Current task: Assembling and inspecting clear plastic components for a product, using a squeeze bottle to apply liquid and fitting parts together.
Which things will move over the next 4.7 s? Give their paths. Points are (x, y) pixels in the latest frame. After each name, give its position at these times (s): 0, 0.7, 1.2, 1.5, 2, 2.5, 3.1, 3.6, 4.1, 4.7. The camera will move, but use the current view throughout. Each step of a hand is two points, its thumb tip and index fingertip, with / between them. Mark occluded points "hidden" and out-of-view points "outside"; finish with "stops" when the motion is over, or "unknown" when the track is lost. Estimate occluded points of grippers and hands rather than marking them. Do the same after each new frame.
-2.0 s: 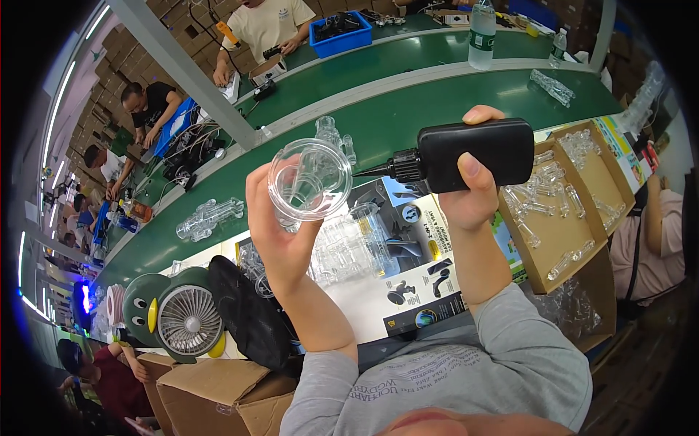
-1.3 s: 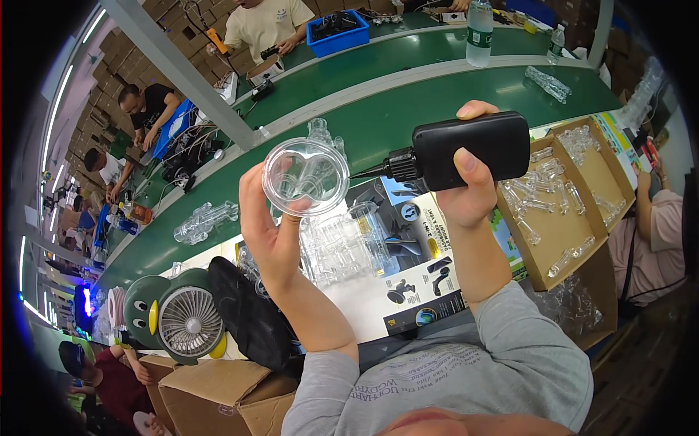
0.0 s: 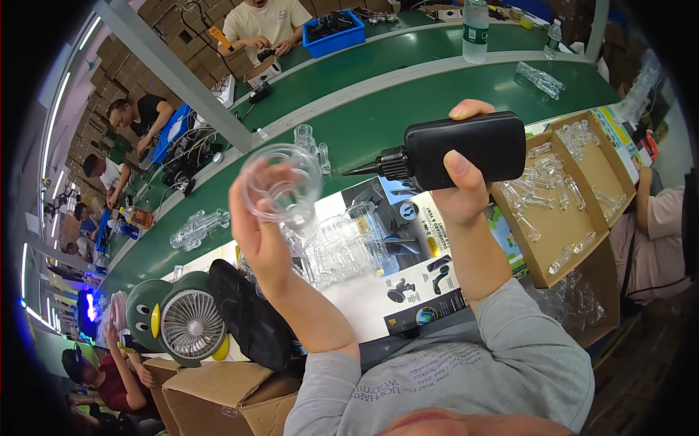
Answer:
black squeeze bottle: (459, 152) (392, 191) stops
clear plastic legs piece with round rim: (284, 191) (251, 177) (417, 164) (405, 173) (393, 185) (410, 131) (371, 217) (363, 225) (363, 226) (354, 236)
clear plastic figure body with arms: (310, 152) (310, 152) (310, 152) (310, 152) (301, 155) (287, 99) (230, 235) (245, 229) (246, 230) (242, 239)
left hand: (266, 197)/(261, 163) (251, 177)/(225, 161) (356, 147)/(347, 137) (283, 149)/(270, 143) (298, 156)/(274, 140) (215, 116)/(239, 88) (177, 265)/(172, 204) (187, 262)/(183, 197) (186, 267)/(180, 198) (186, 284)/(172, 214)
right hand: (450, 157)/(458, 106) (407, 194)/(384, 179) (392, 182)/(397, 162) (395, 182)/(408, 161) (405, 183)/(398, 160) (403, 156)/(414, 121) (380, 249)/(363, 183) (370, 254)/(352, 191) (369, 256)/(349, 192) (364, 260)/(339, 199)

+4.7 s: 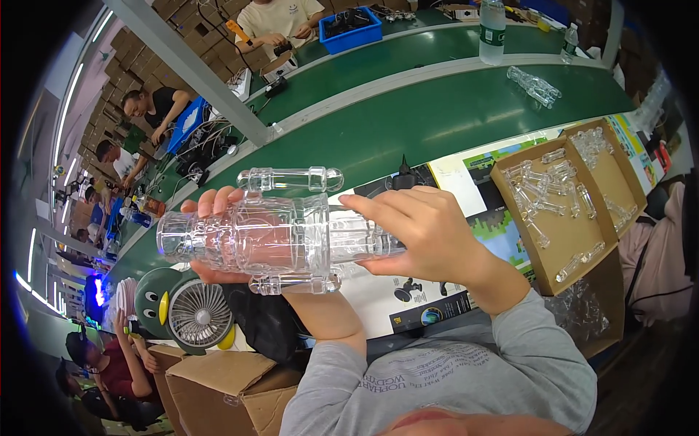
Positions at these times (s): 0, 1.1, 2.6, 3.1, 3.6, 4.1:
black squeeze bottle: (405, 180) (405, 180) (405, 180) (405, 180) (405, 180) (403, 197)
clear plastic legs piece with round rim: (364, 235) (354, 244) (365, 145) (355, 150) stops
clear plastic figure body with arms: (253, 234) (251, 263) (306, 167) (291, 180) stops
clear plastic legs piece with round rim: hidden hidden (387, 233) (387, 233) (355, 175) (275, 169)
left hand: (197, 275)/(186, 207) (204, 324)/(191, 238) (178, 276)/(175, 270) (177, 269)/(174, 266) (331, 183)/(274, 138) (285, 169)/(243, 148)
right hand: (372, 259)/(351, 198) (363, 247)/(345, 216) (375, 149)/(365, 138) (359, 166)/(354, 150) (362, 148)/(367, 139) (412, 185)/(392, 178)

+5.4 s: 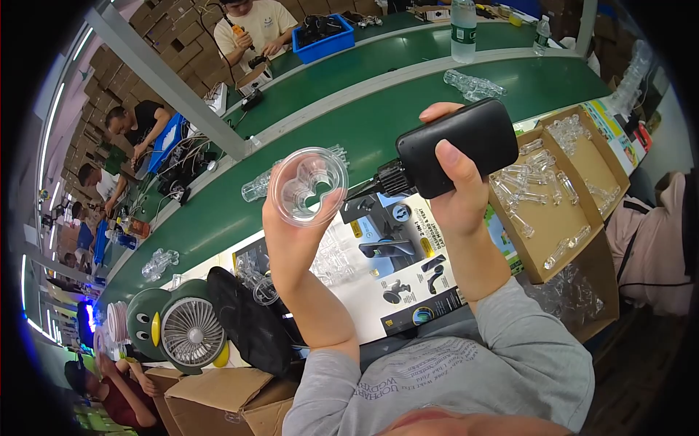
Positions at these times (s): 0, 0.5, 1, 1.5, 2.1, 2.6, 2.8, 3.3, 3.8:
clear plastic legs piece with round rim: (309, 187) (311, 188) (309, 193) (310, 198) (306, 204) (306, 202) (306, 199) (309, 202) (318, 226)
left hand: (342, 190)/(313, 164) (343, 193)/(313, 164) (340, 196)/(312, 168) (340, 201)/(310, 170) (334, 208)/(296, 174) (330, 224)/(277, 177) (321, 219)/(276, 172) (297, 218)/(284, 169) (294, 231)/(305, 181)
right hand: (441, 144)/(434, 109) (440, 150)/(434, 114) (443, 150)/(436, 113) (448, 146)/(438, 111) (450, 139)/(444, 106) (458, 136)/(453, 104) (455, 137)/(449, 105) (455, 136)/(443, 105) (449, 136)/(432, 106)

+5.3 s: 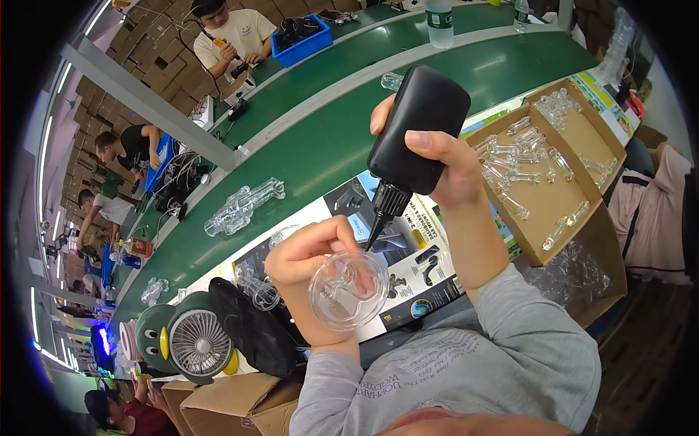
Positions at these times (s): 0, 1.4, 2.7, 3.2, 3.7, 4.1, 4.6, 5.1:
black squeeze bottle: (417, 134) (337, 161) (358, 206) stops
clear plastic legs piece with round rim: (346, 287) (252, 244) (374, 104) (417, 105) (408, 104) (413, 103) (405, 84) (387, 117)
clear plastic figure body with arms: (393, 83) (393, 83) (393, 83) (393, 83) (393, 83) (342, 145) (245, 159) (97, 359)
left hand: (325, 263)/(352, 257) (226, 232)/(245, 218) (298, 168)/(275, 146) (291, 169)/(275, 143) (311, 169)/(289, 144) (325, 173)/(295, 142) (319, 163)/(296, 128) (252, 167)/(274, 130)
right hand: (414, 137)/(389, 101) (341, 170)/(322, 154) (360, 112)/(362, 106) (409, 105)/(401, 103) (406, 102)/(399, 103) (414, 94)/(401, 96) (411, 84)/(387, 77) (369, 141)/(355, 103)

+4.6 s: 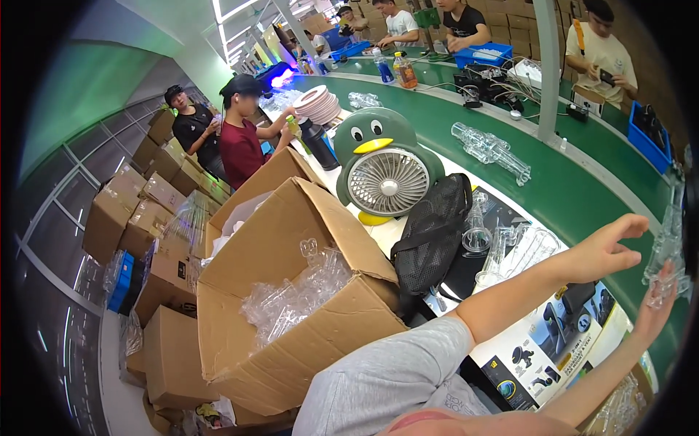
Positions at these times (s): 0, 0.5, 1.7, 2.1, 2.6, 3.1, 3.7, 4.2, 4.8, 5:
clear plastic legs piece with round rim: (668, 287) (661, 300) (625, 312) (653, 305) (608, 296) (605, 294) (602, 297) (599, 306) (590, 306) (579, 293)
clear plastic figure body with arms: (666, 242) (659, 205) (560, 188) (568, 189) (530, 189) (540, 201) (537, 201) (549, 236) (547, 244) (537, 229)
left hand: (633, 266)/(643, 225) (620, 205)/(635, 202) (526, 140)/(547, 135) (509, 143)/(535, 136) (509, 148)/(531, 127) (529, 155)/(548, 136) (525, 153)/(548, 137) (537, 212)/(561, 163) (507, 238)/(557, 180) (504, 199)/(540, 167)
right hand: (670, 292)/(670, 267) (646, 295)/(664, 266) (608, 348)/(622, 311) (620, 328)/(664, 286) (590, 328)/(625, 276) (591, 320)/(624, 268) (588, 319)/(621, 268) (585, 329)/(605, 285) (570, 323)/(590, 282) (559, 309)/(581, 272)

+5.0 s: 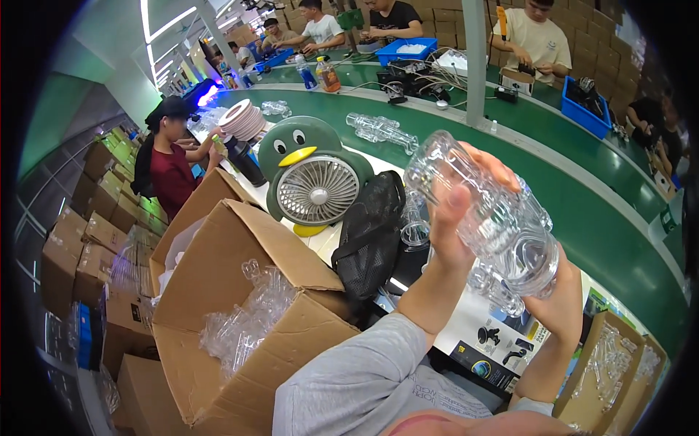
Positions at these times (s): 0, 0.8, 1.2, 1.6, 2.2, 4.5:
clear plastic legs piece with round rim: (537, 267) (537, 299) (565, 302) (547, 306) (608, 294) (584, 299)
clear plastic figure body with arms: (483, 215) (468, 266) (635, 254) (654, 333) hidden hidden
left hand: (443, 192)/(479, 153) (466, 333)/(492, 221) unknown
right hand: (520, 286)/(536, 247) (513, 312)/(527, 279) (536, 304)/(563, 256) (524, 297)/(562, 252) (576, 282)/(596, 261) (572, 294)/(601, 246)

